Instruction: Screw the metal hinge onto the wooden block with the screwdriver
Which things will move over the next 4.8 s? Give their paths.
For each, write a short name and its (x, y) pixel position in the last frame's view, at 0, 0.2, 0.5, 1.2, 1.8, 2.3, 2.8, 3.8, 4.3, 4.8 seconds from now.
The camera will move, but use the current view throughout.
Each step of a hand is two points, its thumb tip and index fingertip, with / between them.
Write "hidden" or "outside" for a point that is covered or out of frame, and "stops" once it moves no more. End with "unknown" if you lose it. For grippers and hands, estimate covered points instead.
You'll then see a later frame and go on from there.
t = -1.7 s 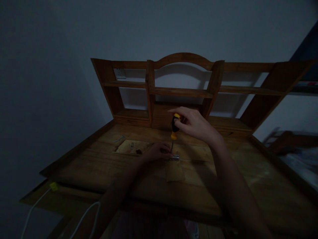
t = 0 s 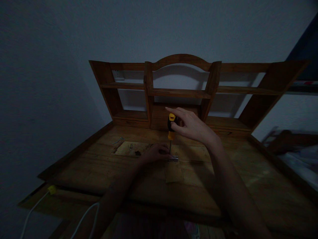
right hand: (173, 124)/(165, 109) (175, 123)/(166, 109) (174, 123)/(166, 109) (174, 123)/(166, 113) (177, 123)/(166, 114) (178, 123)/(165, 113) (177, 123)/(165, 113) (170, 123)/(166, 113) (169, 124)/(167, 119) (171, 120)/(164, 115)

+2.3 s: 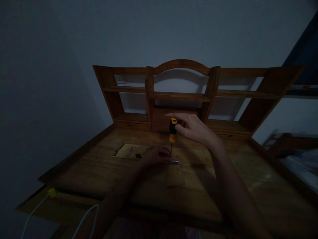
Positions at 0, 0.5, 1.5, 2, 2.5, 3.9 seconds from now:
right hand: (178, 126)/(166, 116) (178, 126)/(166, 116) (171, 126)/(167, 116) (170, 127)/(168, 122) (172, 123)/(165, 118) (173, 126)/(166, 115)

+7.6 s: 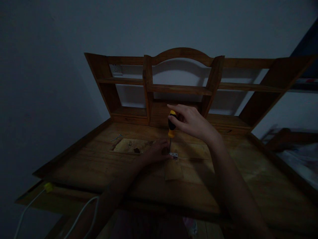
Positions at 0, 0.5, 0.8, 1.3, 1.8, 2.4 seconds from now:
right hand: (171, 117)/(166, 107) (174, 118)/(166, 107) (174, 118)/(167, 106) (173, 118)/(165, 103) (168, 120)/(171, 118) (171, 118)/(165, 107)

